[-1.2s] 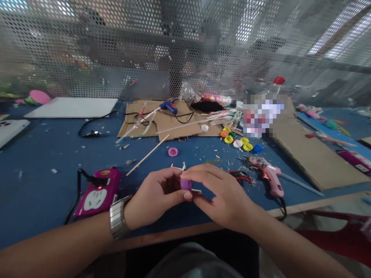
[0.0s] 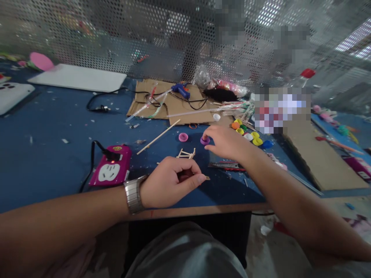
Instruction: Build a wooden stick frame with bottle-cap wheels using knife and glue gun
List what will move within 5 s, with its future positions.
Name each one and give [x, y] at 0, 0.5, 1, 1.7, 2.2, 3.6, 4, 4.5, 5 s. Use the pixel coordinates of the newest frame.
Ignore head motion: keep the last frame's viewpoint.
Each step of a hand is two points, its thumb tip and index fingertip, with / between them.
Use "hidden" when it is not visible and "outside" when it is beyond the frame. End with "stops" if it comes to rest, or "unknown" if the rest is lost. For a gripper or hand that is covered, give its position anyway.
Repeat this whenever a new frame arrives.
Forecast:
pink bottle cap: [183, 137] [183, 136] [203, 176] [197, 154] [201, 149] [206, 151] [205, 152] [206, 159] [205, 161]
red and black utility knife: [227, 166] [227, 166] [227, 166] [244, 170] [238, 180] [235, 177] [237, 178] [233, 179] [242, 177]
left hand: [205, 178]/[199, 185] [203, 170]/[194, 178] [209, 179]/[202, 176] [203, 155]/[195, 156] [202, 151]/[196, 157] [208, 157]/[201, 160] [208, 158]/[202, 161] [210, 165]/[204, 153] [209, 170]/[206, 156]
right hand: [205, 146]/[204, 144] [190, 137]/[188, 140] [209, 179]/[208, 177] [233, 174]/[236, 166] [229, 188]/[220, 168] [226, 187]/[214, 164] [226, 189]/[214, 165] [235, 192]/[217, 172] [233, 188]/[214, 177]

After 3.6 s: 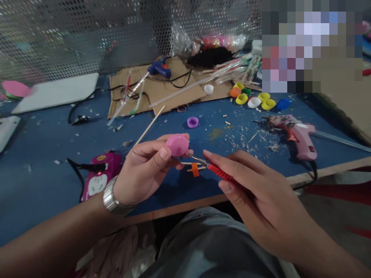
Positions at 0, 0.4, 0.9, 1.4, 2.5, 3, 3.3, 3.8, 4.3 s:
pink bottle cap: [178, 144] [178, 145] [181, 154] [181, 157] [180, 157] [177, 156] [180, 156] [174, 155] [176, 156]
left hand: [180, 152]/[177, 157] [183, 154]/[180, 158] [187, 162]/[182, 146] [189, 168]/[184, 149] [188, 167]/[184, 151] [183, 164]/[181, 149] [187, 162]/[184, 152] [185, 165]/[179, 148] [184, 163]/[182, 153]
right hand: [221, 180]/[200, 155] [221, 183]/[201, 156] [234, 183]/[206, 164] [228, 181]/[203, 171] [233, 178]/[204, 169] [232, 177]/[200, 162] [238, 172]/[203, 164] [215, 178]/[204, 187] [236, 175]/[201, 160]

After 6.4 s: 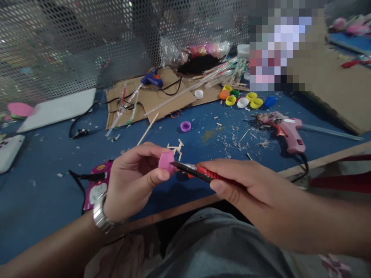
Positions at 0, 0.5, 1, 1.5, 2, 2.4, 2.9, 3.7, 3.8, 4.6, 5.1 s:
pink bottle cap: [166, 161] [164, 154] [162, 153] [167, 156] [176, 165] [178, 167] [179, 168] [180, 168] [180, 168] [178, 174] [181, 179]
red and black utility knife: [208, 174] [220, 181] [224, 165] [223, 164] [218, 175] [218, 176] [217, 177] [218, 175] [217, 175] [212, 179] [212, 181]
left hand: [175, 173]/[168, 155] [164, 158]/[167, 144] [157, 151]/[166, 153] [174, 165]/[163, 152] [188, 180]/[168, 152] [189, 183]/[171, 158] [189, 185]/[179, 162] [188, 185]/[183, 158] [188, 185]/[184, 158] [190, 196]/[182, 165] [195, 201]/[187, 169]
right hand: [206, 179]/[197, 189] [210, 169]/[195, 176] [222, 152]/[201, 153] [226, 164]/[207, 155] [221, 186]/[194, 167] [220, 187]/[195, 171] [219, 186]/[195, 172] [220, 185]/[196, 173] [219, 185]/[196, 172] [215, 185]/[196, 184] [211, 188]/[205, 198]

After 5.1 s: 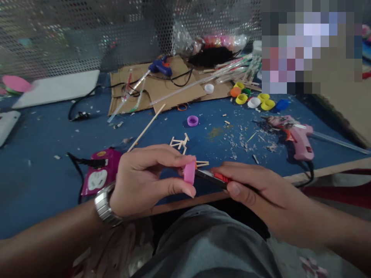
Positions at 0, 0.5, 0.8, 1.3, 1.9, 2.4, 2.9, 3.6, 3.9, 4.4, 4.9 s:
pink bottle cap: [190, 173] [192, 183] [193, 182] [192, 180] [195, 185] [167, 144] [170, 137] [187, 138] [194, 144] [196, 149] [194, 151]
orange bottle cap on a wooden axle: [194, 168] [194, 168] [194, 168] [194, 168] [194, 168] [194, 168] [194, 168] [194, 168] [190, 175] [179, 155] [177, 155]
red and black utility knife: [220, 178] [228, 185] [224, 184] [231, 201] [226, 192] [235, 159] [223, 135] [200, 130] stops
left hand: [202, 198]/[197, 163] [207, 212]/[193, 184] [206, 205]/[197, 186] [204, 198]/[197, 188] [210, 210]/[197, 186] [172, 137]/[177, 138] [174, 134]/[173, 127] [185, 156]/[182, 138] [195, 177]/[201, 168] [189, 162]/[184, 147] [192, 162]/[194, 133]
right hand: [219, 185]/[211, 194] [230, 182]/[208, 175] [225, 194]/[201, 178] [227, 185]/[225, 206] [225, 203]/[202, 182] [231, 164]/[212, 146] [211, 139]/[202, 123] [188, 156]/[179, 136] [196, 150]/[193, 142] [197, 160]/[196, 149] [193, 162]/[191, 148]

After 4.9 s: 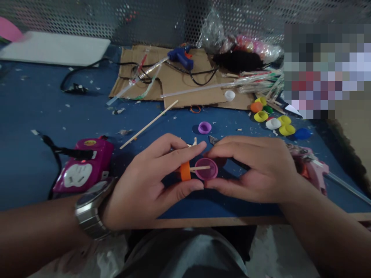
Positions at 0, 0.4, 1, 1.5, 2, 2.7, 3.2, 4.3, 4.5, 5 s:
pink bottle cap: [206, 170] [205, 174] [208, 180] [206, 173] [212, 165] [211, 162] [215, 161] [209, 166] [210, 167] [204, 169]
orange bottle cap on a wooden axle: [185, 171] [184, 174] [187, 180] [191, 172] [192, 167] [193, 171] [192, 158] [190, 162] [190, 163] [194, 167]
left hand: [203, 184]/[212, 149] [204, 187]/[217, 155] [208, 194]/[215, 162] [199, 187]/[211, 151] [190, 170]/[209, 150] [185, 175]/[220, 142] [190, 158]/[186, 168] [190, 158]/[172, 186] [194, 161]/[182, 189] [192, 166]/[179, 189]
right hand: [202, 183]/[204, 166] [198, 190]/[204, 167] [201, 195]/[207, 170] [197, 202]/[193, 164] [196, 188]/[204, 161] [194, 185]/[209, 162] [196, 184]/[206, 149] [192, 183]/[204, 162] [193, 182]/[201, 168] [191, 187]/[195, 162]

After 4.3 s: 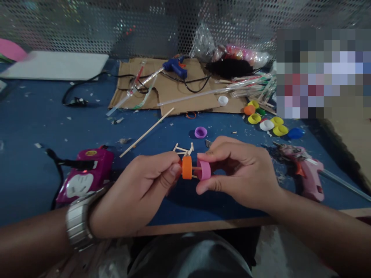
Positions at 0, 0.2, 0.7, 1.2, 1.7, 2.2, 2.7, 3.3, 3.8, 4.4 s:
pink bottle cap: [204, 171] [205, 171] [200, 173] [200, 171] [197, 173] [199, 172] [199, 174] [198, 175] [192, 166] [192, 176]
orange bottle cap on a wooden axle: [187, 168] [187, 169] [191, 172] [191, 171] [189, 169] [190, 168] [191, 169] [189, 171] [183, 166] [183, 176]
left hand: [186, 164]/[171, 191] [190, 166]/[180, 194] [188, 171]/[178, 194] [199, 191]/[191, 159] [200, 189]/[192, 166] [197, 182]/[194, 162] [198, 184]/[198, 166] [201, 189]/[198, 170] [197, 183]/[194, 158] [203, 196]/[202, 168]
right hand: [189, 187]/[199, 167] [190, 187]/[197, 173] [189, 192]/[191, 167] [191, 185]/[188, 165] [189, 183]/[190, 168] [191, 180]/[191, 166] [191, 181]/[192, 169] [190, 181]/[187, 170] [199, 173]/[200, 169] [197, 180]/[201, 189]

